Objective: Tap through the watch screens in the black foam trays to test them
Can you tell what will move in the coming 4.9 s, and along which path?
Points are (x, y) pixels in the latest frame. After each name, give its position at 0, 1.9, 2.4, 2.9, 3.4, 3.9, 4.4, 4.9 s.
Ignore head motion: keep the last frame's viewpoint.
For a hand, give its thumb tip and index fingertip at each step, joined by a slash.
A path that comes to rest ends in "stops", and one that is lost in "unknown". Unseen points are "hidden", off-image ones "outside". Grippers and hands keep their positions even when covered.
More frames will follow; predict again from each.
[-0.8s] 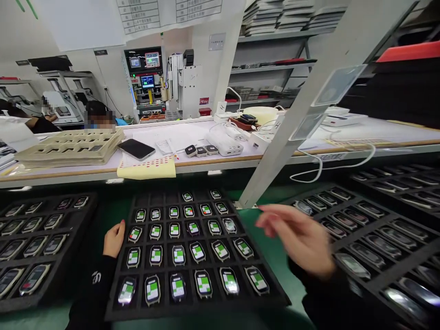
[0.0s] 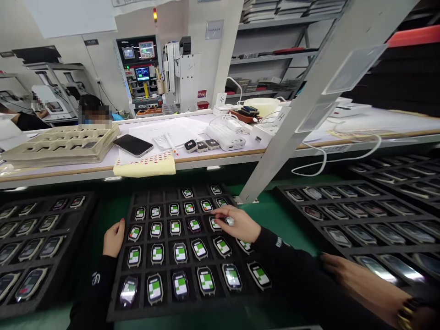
white paper with handwritten notes: (163, 141) (163, 141) (163, 141) (166, 140) (169, 139) (173, 138) (171, 129) (190, 201)
white pen: (170, 145) (170, 145) (170, 145) hidden hidden hidden (153, 120) (165, 189)
left hand: (125, 219)/(119, 233) (100, 250)/(108, 263) (102, 211)/(109, 226) (168, 149)/(171, 133) (176, 150)/(173, 143) (166, 143)/(168, 137) (153, 131)/(153, 124) (167, 201)/(169, 194)

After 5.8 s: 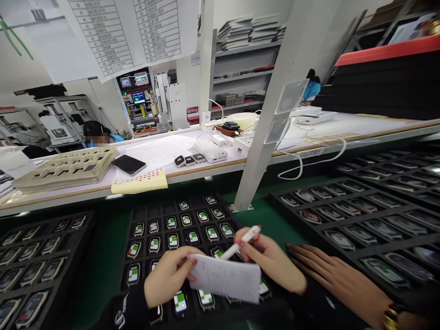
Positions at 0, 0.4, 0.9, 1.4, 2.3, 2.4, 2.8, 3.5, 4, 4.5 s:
black foam tray of watches with green-and-white screens: (184, 244) (184, 244) (185, 246) (182, 235) (182, 225) stops
white paper with handwritten notes: (225, 278) (222, 249) (248, 258) (240, 251) (300, 281) (312, 287) (238, 292) (237, 288) (237, 289) (231, 289)
white pen: (241, 242) (269, 247) (293, 261) (277, 252) (319, 253) (326, 254) (277, 289) (254, 277) (255, 273) (246, 261)
left hand: (200, 257)/(206, 258) (187, 261)/(201, 255) (201, 309)/(210, 295) (184, 290)/(189, 274) (200, 286)/(207, 268) (199, 290)/(206, 272) outside/(238, 300) (230, 326)/(237, 304) (229, 326)/(235, 306) (224, 322)/(233, 304)
right hand: (235, 240)/(236, 246) (259, 233)/(242, 227) (272, 253)/(265, 244) (259, 244)/(260, 238) unknown

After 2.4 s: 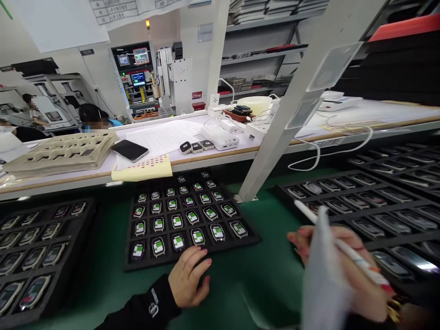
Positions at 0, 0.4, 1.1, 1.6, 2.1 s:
white paper with handwritten notes: (324, 280) (239, 279) (238, 275) (238, 276) (232, 275)
white pen: (344, 247) (281, 277) (258, 266) (260, 262) (251, 250)
left hand: (202, 277)/(210, 260) (232, 322)/(240, 286) (230, 309)/(238, 289) (229, 309)/(235, 291) (224, 304)/(233, 289)
right hand: (313, 230)/(311, 233) (259, 272)/(258, 259) (275, 250)/(246, 262) (250, 245)/(234, 258) (244, 229)/(247, 259)

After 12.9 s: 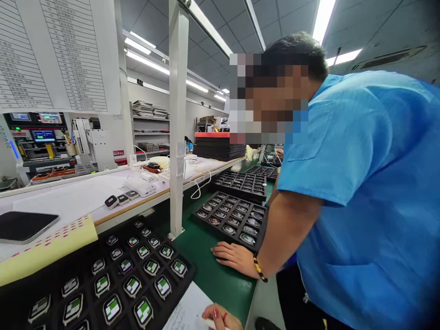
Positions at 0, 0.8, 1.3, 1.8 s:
white pen: (212, 324) (213, 292) (212, 302) (208, 317)
right hand: (230, 243)/(220, 249) (203, 275)/(194, 294) (194, 291)/(190, 310) (182, 316)/(182, 327)

